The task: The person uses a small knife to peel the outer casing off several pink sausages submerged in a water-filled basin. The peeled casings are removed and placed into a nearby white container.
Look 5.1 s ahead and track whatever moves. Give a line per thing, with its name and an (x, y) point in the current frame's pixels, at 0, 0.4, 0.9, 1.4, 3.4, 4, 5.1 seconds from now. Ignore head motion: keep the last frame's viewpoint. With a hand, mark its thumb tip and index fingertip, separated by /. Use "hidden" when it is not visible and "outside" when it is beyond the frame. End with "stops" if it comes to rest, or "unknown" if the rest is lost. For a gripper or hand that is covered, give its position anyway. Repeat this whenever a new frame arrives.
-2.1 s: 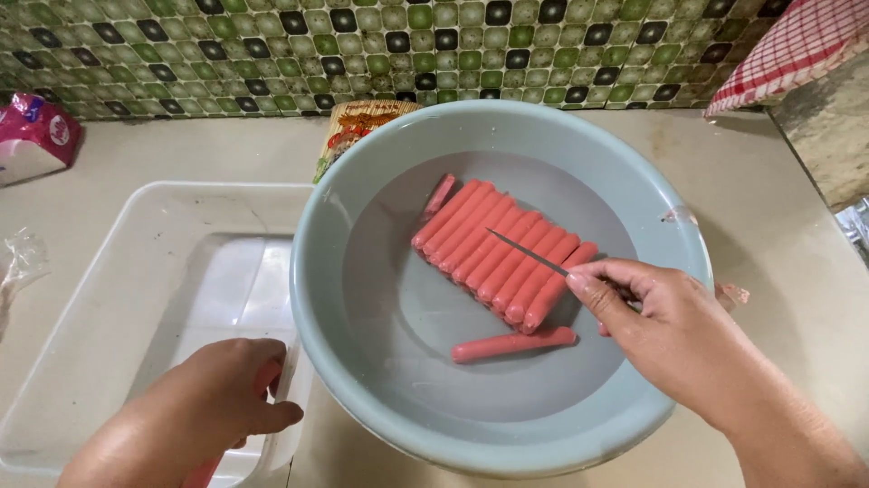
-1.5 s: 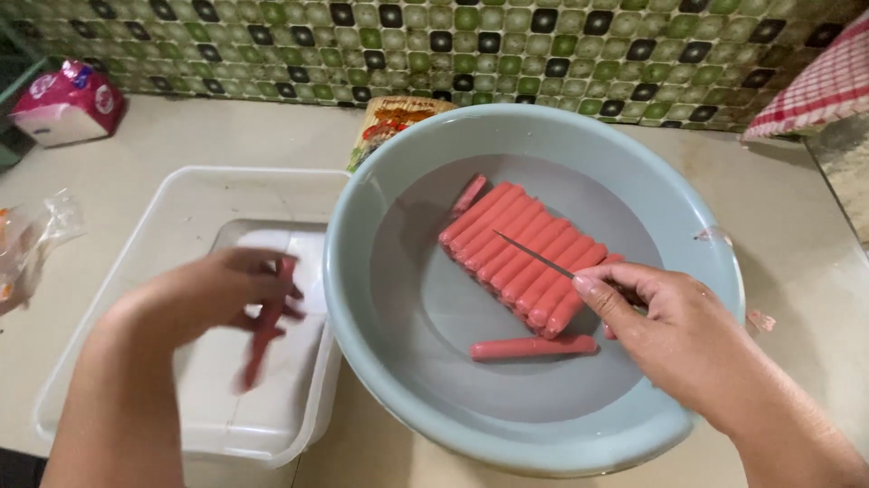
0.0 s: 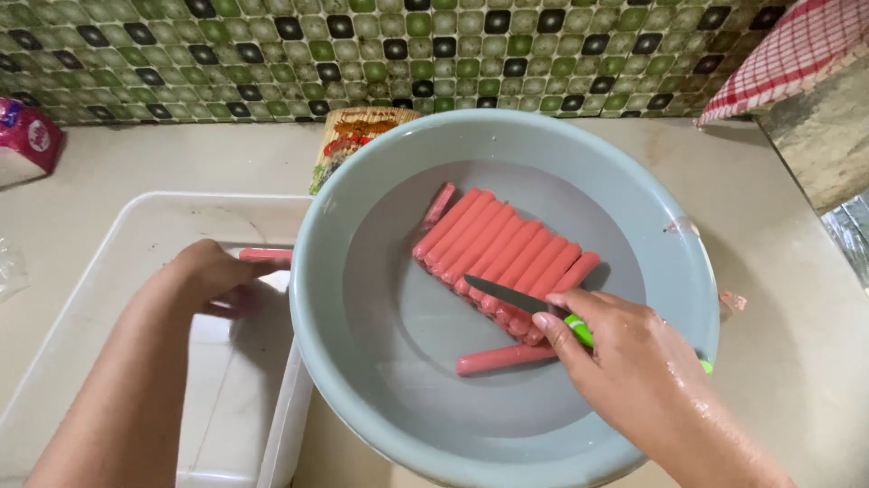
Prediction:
small knife with green handle: (559, 314) (563, 311) (572, 304) (559, 312) (548, 335) (551, 329) (562, 310)
bag of bamboo skewers: (353, 136) (353, 136) (354, 135) (349, 133) (488, 60) stops
translucent white plastic container: (197, 352) (197, 352) (197, 352) (197, 352) (197, 352) (161, 345) (180, 328)
left hand: (265, 275)/(259, 279) (325, 158)/(294, 159) (318, 202)/(303, 209) (317, 172)/(308, 190) (406, 11)/(411, 19) (285, 408)/(297, 363) (268, 304)/(298, 271)
right hand: (547, 316)/(552, 323) (550, 314)/(559, 303) (560, 307)/(563, 299) (547, 317)/(549, 307) (535, 341)/(556, 341) (538, 338)/(543, 319) (554, 319)/(558, 292)

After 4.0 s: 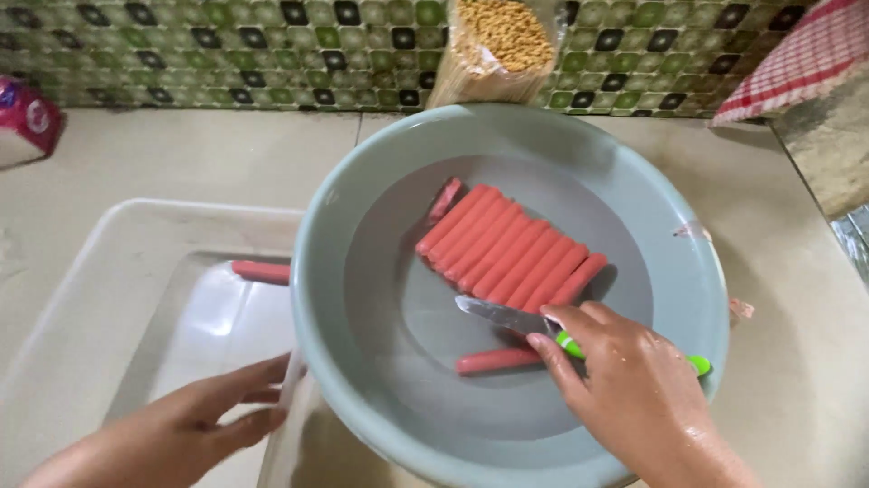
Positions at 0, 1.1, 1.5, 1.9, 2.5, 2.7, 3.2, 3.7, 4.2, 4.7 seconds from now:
small knife with green handle: (554, 332) (566, 314) (608, 277) (591, 281) (580, 282) (553, 277) (537, 292) stops
pink sausage: (508, 358) (508, 358) (508, 358) (535, 355) (481, 298) (449, 280) (436, 275) stops
translucent white plastic container: (156, 339) (178, 318) stops
left hand: (282, 403)/(295, 357) (267, 297)/(298, 265) (470, 334)/(472, 323) (554, 374)/(569, 313) (486, 270)/(468, 280) (466, 254)/(474, 236) (451, 254)/(464, 219) (459, 259)/(468, 240) (458, 258)/(459, 247) (451, 254)/(455, 245)
right hand: (540, 341)/(546, 322) (558, 323)/(562, 295) (598, 294)/(610, 245) (581, 302)/(587, 253) (581, 303)/(567, 246) (575, 315)/(549, 264) (559, 332)/(536, 280) stops

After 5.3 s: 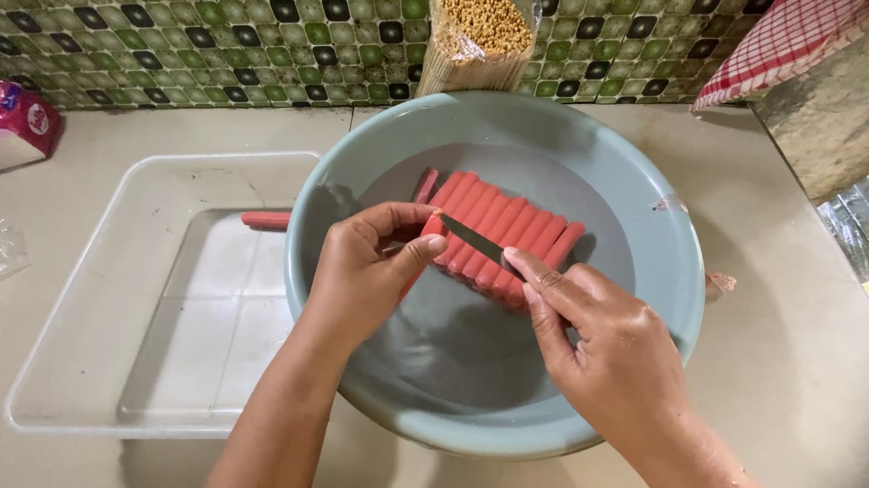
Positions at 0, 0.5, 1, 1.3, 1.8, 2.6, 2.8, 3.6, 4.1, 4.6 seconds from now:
small knife with green handle: (513, 266) (509, 265) (507, 264) (504, 263) (501, 258) (498, 250) (511, 263) (525, 272) (522, 270) (511, 263)
pink sausage: (421, 255) (419, 258) (424, 241) (472, 282) (464, 281) (473, 263) (471, 263) (474, 261) (472, 256) (418, 220)
left hand: (444, 237)/(443, 220) (432, 229)/(438, 221) (433, 235)/(437, 226) (481, 282)/(479, 269) (475, 270)/(473, 264) (479, 269)/(478, 261) (475, 274)/(477, 260) (478, 264)/(467, 281) (477, 258)/(473, 268) (430, 221)/(430, 206)
right hand: (537, 293)/(514, 252) (533, 296)/(508, 257) (533, 296)/(507, 257) (535, 296)/(511, 251) (516, 276)/(490, 252) (513, 259)/(490, 250) (510, 259)/(495, 254) (521, 253)/(510, 251) (521, 248)/(503, 254) (517, 280)/(500, 252)

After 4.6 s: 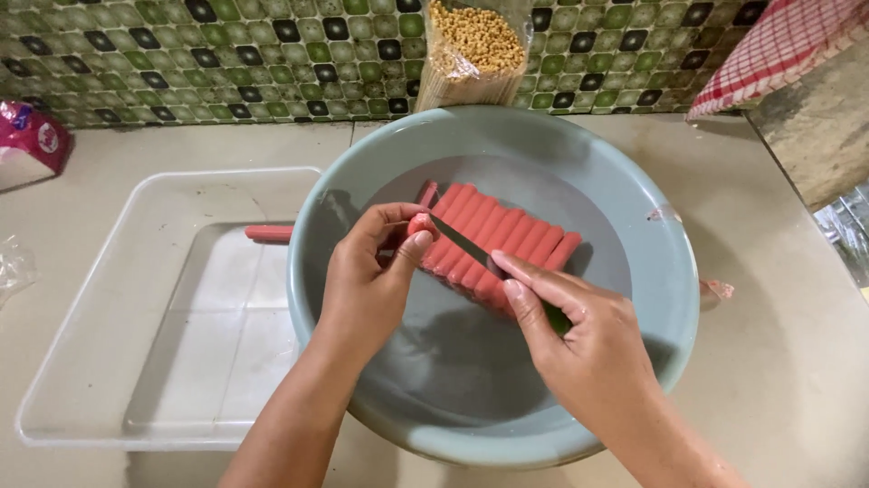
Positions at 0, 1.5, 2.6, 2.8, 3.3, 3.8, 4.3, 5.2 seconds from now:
small knife with green handle: (505, 274) (507, 278) (520, 252) (493, 271) (489, 265) (493, 271) (481, 273) (513, 282)
pink sausage: (415, 233) (423, 244) (448, 259) (463, 271) (467, 273) (467, 295) (476, 309) (461, 264)
left hand: (426, 234)/(426, 219) (438, 245)/(443, 240) (460, 268)/(467, 252) (469, 277)/(468, 258) (471, 273)/(470, 270) (464, 263)/(477, 275) (463, 278)/(461, 279) (414, 235)/(424, 245)
right hand: (511, 291)/(495, 263) (516, 295)/(497, 268) (523, 258)/(508, 229) (507, 264)/(479, 261) (502, 268)/(481, 257) (500, 274)/(479, 273) (487, 277)/(472, 268) (510, 249)/(492, 273)

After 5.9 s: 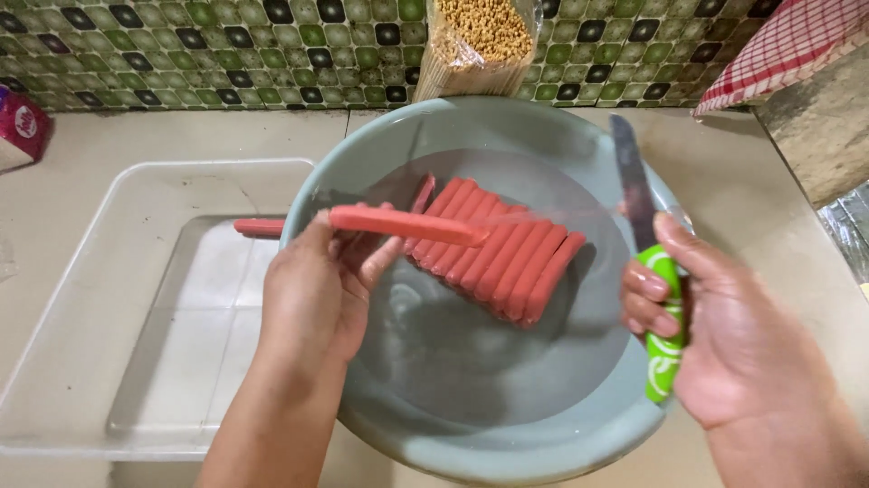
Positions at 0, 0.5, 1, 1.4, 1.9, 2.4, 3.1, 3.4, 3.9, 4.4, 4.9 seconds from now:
small knife with green handle: (650, 253) (764, 254) (859, 268) (775, 284) (773, 289) (619, 280) (585, 252) (596, 245) (591, 244) (571, 254) (575, 247)
pink sausage: (407, 225) (404, 233) (446, 252) (456, 255) (457, 258) (522, 273) (502, 286) (520, 267) (518, 266) (519, 298) (510, 293)
thin clear sausage casing strip: (563, 217) (679, 219) (761, 243) (728, 267) (723, 291) hidden hidden hidden hidden hidden hidden
left hand: (328, 215)/(356, 214) (336, 245)/(357, 231) (370, 236)/(401, 240) (382, 235)/(410, 240) (386, 234)/(416, 239) (463, 210)/(472, 224) (508, 250)/(518, 230) (525, 275)/(538, 244) (532, 276)/(525, 256) (505, 271)/(516, 276) (490, 262)/(501, 262)
right hand: (654, 219)/(631, 209) (782, 220)/(786, 280) outside/(840, 227) (786, 286)/(769, 283) (771, 288)/(786, 255) (557, 283)/(545, 263) (534, 238)/(527, 243) (545, 229)/(552, 251) (544, 239)/(551, 253) (529, 263)/(525, 283) (520, 267)/(533, 288)

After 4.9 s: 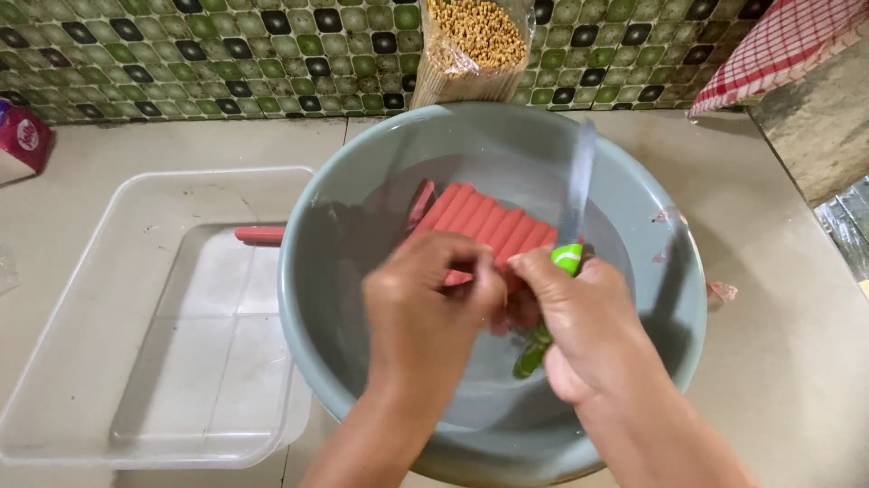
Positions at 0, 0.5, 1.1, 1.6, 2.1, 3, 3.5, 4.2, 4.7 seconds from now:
small knife with green handle: (566, 249) (557, 250) (573, 248) (669, 241) (842, 286) (802, 284) (616, 251) (585, 242) (545, 257)
pink sausage: (502, 296) (478, 256) (473, 260) (430, 232) (407, 230) (450, 246) (498, 283) (483, 292) (472, 293)
pinkish clear sausage casing piece: hidden (495, 251) (507, 247) (559, 235) (731, 222) (766, 280) (749, 284) (713, 295) (713, 295)
left hand: (481, 266)/(492, 265) (411, 209)/(424, 214) (480, 245)/(444, 214) (384, 218)/(383, 207) (362, 222)/(368, 221) (405, 222)/(411, 225) (498, 242)/(492, 205) (505, 239)/(509, 230) (466, 224)/(468, 233)
right hand: (513, 270)/(525, 290) (511, 248)/(490, 251) (523, 243)/(507, 249) (616, 234)/(614, 243) (823, 211)/(791, 219) (782, 306)/(759, 274) (579, 246)/(554, 244) (524, 252)/(534, 255) (490, 266)/(488, 247)

